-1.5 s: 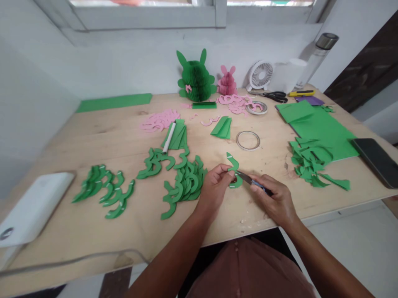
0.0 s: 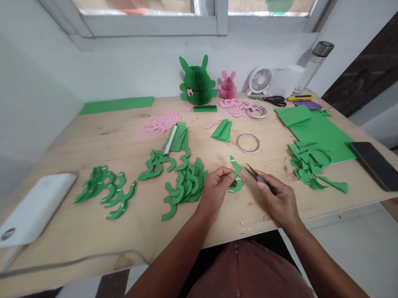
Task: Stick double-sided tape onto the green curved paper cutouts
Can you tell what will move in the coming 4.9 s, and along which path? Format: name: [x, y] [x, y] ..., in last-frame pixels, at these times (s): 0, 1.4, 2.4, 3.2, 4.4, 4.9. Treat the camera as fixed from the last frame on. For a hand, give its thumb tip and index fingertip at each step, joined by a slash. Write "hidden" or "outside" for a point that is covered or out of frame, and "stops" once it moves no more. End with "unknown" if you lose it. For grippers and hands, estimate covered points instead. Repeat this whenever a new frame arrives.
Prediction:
green curved paper cutout: [236, 174] [241, 189] [239, 187] [240, 188] [237, 186] [233, 183]
blue-handled thread snips: [260, 180] [245, 169] [249, 183] [251, 183] [256, 182] [252, 191]
left hand: [238, 174]/[236, 178] [246, 179]/[241, 181] [238, 175]/[237, 178] stops
right hand: [257, 185]/[254, 174] [243, 176]/[243, 166] [247, 189]/[243, 176] [248, 188]/[243, 176] [252, 187]/[250, 174] [250, 196]/[248, 179]

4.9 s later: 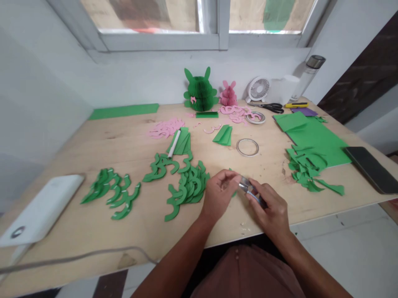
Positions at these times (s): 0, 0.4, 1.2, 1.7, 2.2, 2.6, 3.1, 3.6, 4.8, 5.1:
green curved paper cutout: [234, 184] [231, 175] [230, 186] stops
blue-handled thread snips: [252, 191] [251, 196] [272, 187] [268, 189] stops
left hand: [238, 178]/[238, 179] [240, 185]/[241, 192] [263, 209]/[268, 209] [228, 202]/[229, 192] [229, 198]/[229, 197] [228, 198]/[229, 197] [229, 217]/[227, 231] [230, 237]/[240, 240] [233, 222]/[237, 208] [232, 198]/[232, 183]
right hand: [250, 196]/[247, 180] [252, 201]/[249, 184] [271, 192]/[270, 179] [267, 193]/[267, 181] stops

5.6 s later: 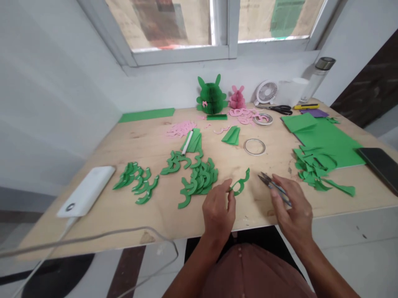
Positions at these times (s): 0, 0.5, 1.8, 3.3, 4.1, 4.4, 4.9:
green curved paper cutout: [239, 183] [245, 192] [155, 185] hidden [146, 186] stops
small bunch of green cutouts: [175, 162] [175, 162] [175, 162] [175, 162] [180, 176] [176, 184] [176, 183]
left hand: [229, 194]/[232, 181] [233, 199]/[230, 188] [170, 195]/[166, 183] [176, 170]/[172, 160] [178, 182]/[181, 173] [175, 192]/[176, 182] [169, 197]/[162, 187]
right hand: [271, 191]/[271, 175] [245, 191]/[254, 169] [260, 196]/[262, 177] [255, 201]/[253, 186] [254, 202]/[250, 188] stops

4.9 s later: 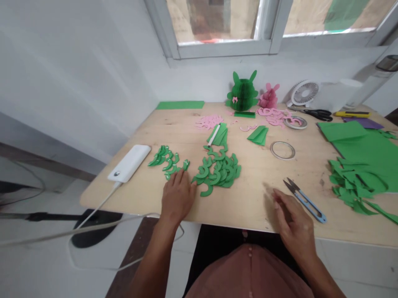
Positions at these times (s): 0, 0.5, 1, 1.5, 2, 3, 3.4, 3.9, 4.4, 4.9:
green curved paper cutout: [222, 153] [222, 153] [222, 153] [222, 153] [222, 153] [226, 148] [250, 163] [275, 191] [270, 192] [269, 190]
left hand: [193, 182]/[188, 172] [201, 161]/[199, 154] [206, 152]/[207, 148] [203, 151]/[204, 150] [209, 155]/[213, 155] [222, 154]/[223, 147] [248, 175]/[245, 162] [269, 204]/[269, 190] [266, 201]/[264, 189] [269, 205]/[270, 193]
right hand: [276, 206]/[274, 193] [276, 207]/[272, 194] [276, 207]/[271, 195] [275, 207]/[270, 194] [275, 207]/[269, 194] [275, 208]/[269, 195] [279, 203]/[275, 191] [276, 197]/[272, 184] [274, 197]/[271, 184] [273, 198]/[271, 184]

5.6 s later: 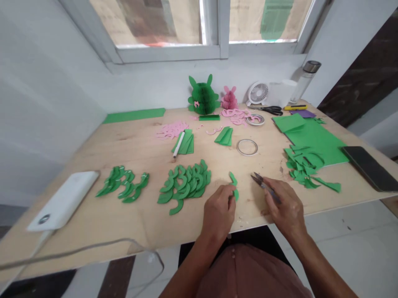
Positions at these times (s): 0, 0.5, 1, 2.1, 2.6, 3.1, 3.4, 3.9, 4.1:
blue-handled thread snips: [266, 187] [264, 183] [267, 185] [269, 147] [274, 149] stops
green curved paper cutout: [234, 186] [236, 185] [225, 192] stops
thin double-sided tape roll: [247, 147] [247, 147] [248, 146] [241, 150] [241, 150] [243, 160] [242, 160] stops
left hand: [231, 199]/[238, 192] [234, 183]/[237, 182] [247, 155]/[249, 156] [249, 161]/[250, 159] [246, 161]/[248, 155] [247, 160]/[252, 156] [247, 159]/[252, 156] [247, 158]/[243, 143] [210, 147]/[210, 136]
right hand: [267, 192]/[261, 181] [263, 187]/[262, 178] [267, 186]/[265, 181] [252, 146]/[254, 144] [254, 150]/[258, 151] [255, 152]/[257, 154] [255, 151]/[257, 151] [255, 150]/[257, 149] [257, 149]/[259, 148]

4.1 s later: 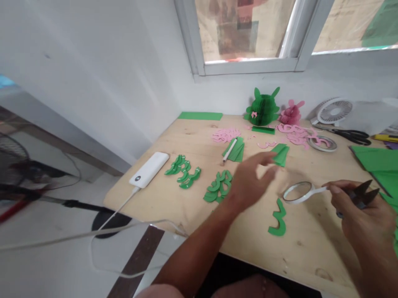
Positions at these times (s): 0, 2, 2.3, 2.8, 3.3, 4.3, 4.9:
blue-handled thread snips: [359, 197] [347, 196] stops
stack of taped green cutouts: [177, 165] hidden [175, 153] [178, 153] [178, 151] stops
right hand: [329, 187]/[330, 186] [320, 188]/[323, 186] stops

